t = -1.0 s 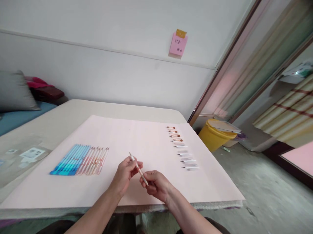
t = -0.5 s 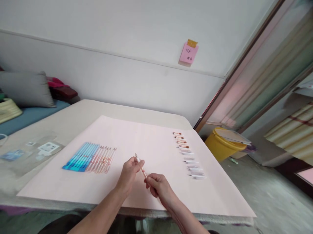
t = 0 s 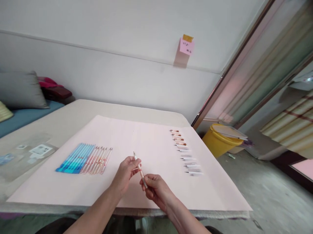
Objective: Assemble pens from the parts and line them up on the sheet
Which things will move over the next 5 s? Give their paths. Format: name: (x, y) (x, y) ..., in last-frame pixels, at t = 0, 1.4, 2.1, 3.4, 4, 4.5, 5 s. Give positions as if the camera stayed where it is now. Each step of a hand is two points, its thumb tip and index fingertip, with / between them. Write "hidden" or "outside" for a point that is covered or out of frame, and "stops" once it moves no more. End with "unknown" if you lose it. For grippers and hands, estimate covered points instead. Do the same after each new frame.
pink patterned pen: (140, 170) (139, 169) (139, 171) hidden (108, 162) stops

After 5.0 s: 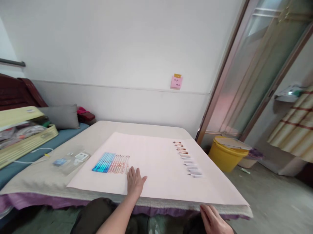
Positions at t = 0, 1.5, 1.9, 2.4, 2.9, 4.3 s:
left hand: (144, 176)/(137, 168) (145, 185)/(136, 173) (145, 185)/(136, 173) unknown
right hand: (203, 211)/(198, 208) (196, 219)/(196, 225) (194, 220)/(193, 226) (193, 222)/(192, 228) (186, 228)/(185, 231) (182, 230)/outside

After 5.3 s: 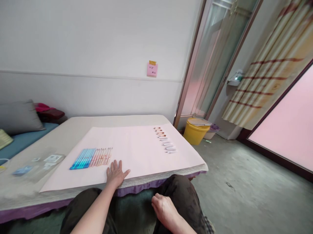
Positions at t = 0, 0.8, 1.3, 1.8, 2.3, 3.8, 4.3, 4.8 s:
pen refill with white tip: (172, 153) (172, 153) (171, 153) (149, 149) (138, 146) stops
right hand: (155, 202)/(155, 206) (178, 155)/(177, 152) (175, 153)/(173, 151) (152, 151)/(152, 150) (142, 150)/(140, 149) (144, 147)/(141, 147) stops

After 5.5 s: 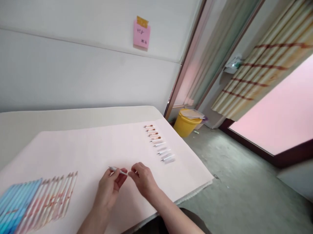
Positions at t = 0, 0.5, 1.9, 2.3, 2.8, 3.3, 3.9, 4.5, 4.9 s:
pen refill with white tip: (118, 171) (118, 171) (109, 169) (110, 168) (110, 168) (109, 167) stops
white pen barrel: (169, 161) (170, 162) (125, 173) (124, 173) (123, 172) (122, 172) stops
left hand: (120, 169)/(118, 169) (115, 169)/(114, 169) (115, 167)/(113, 168) (116, 166)/(115, 168) (117, 166)/(115, 168) (115, 165)/(115, 167) (115, 164)/(114, 167) (114, 165)/(112, 162) (114, 165)/(110, 161)
right hand: (134, 169)/(133, 171) (174, 162)/(171, 161) (136, 176)/(132, 177) (136, 176)/(132, 177) (135, 176)/(131, 177) (131, 178)/(128, 174) (130, 175)/(129, 183) (130, 177)/(130, 186) (129, 178)/(130, 186)

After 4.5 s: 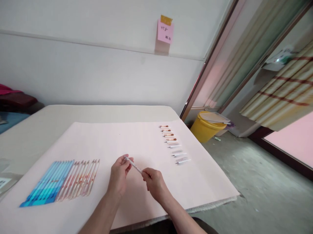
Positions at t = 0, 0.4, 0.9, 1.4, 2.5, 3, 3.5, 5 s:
pen refill with white tip: (127, 159) (127, 158) (128, 158) (128, 158) (129, 156) (128, 157) (105, 162) (103, 162)
white pen barrel: (137, 168) (137, 167) (137, 167) (137, 167) (137, 171) (133, 170) (105, 177) (97, 178)
left hand: (131, 158)/(129, 156) (131, 158)/(127, 155) (132, 158)/(127, 155) (132, 159)/(127, 154) (132, 157)/(128, 150) (128, 157)/(120, 150) (131, 168)/(135, 166) (135, 164)/(138, 158)
right hand: (145, 173)/(145, 181) (144, 173)/(144, 181) (144, 173)/(145, 181) (144, 172)/(145, 180) (140, 174)/(138, 178) (135, 179)/(135, 183) (107, 176)/(104, 169) (128, 171)/(127, 168)

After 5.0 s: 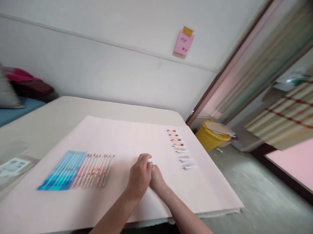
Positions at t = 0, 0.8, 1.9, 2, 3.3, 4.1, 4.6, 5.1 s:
pen refill with white tip: (189, 168) (189, 168) (150, 167) (150, 165) (148, 163) (156, 167) (153, 167) (145, 161)
left hand: (151, 163)/(155, 157) (158, 167)/(160, 164) (156, 172)/(155, 172) (156, 170)/(155, 170) (148, 157)/(146, 159) (160, 168)/(159, 169) (152, 165)/(151, 165) (143, 159)/(143, 159)
right hand: (141, 168)/(139, 166) (198, 172)/(194, 166) (156, 174)/(154, 173) (156, 173)/(154, 172) (162, 175)/(155, 173) (160, 168)/(160, 164) (170, 159)/(168, 160) (188, 168)/(184, 168)

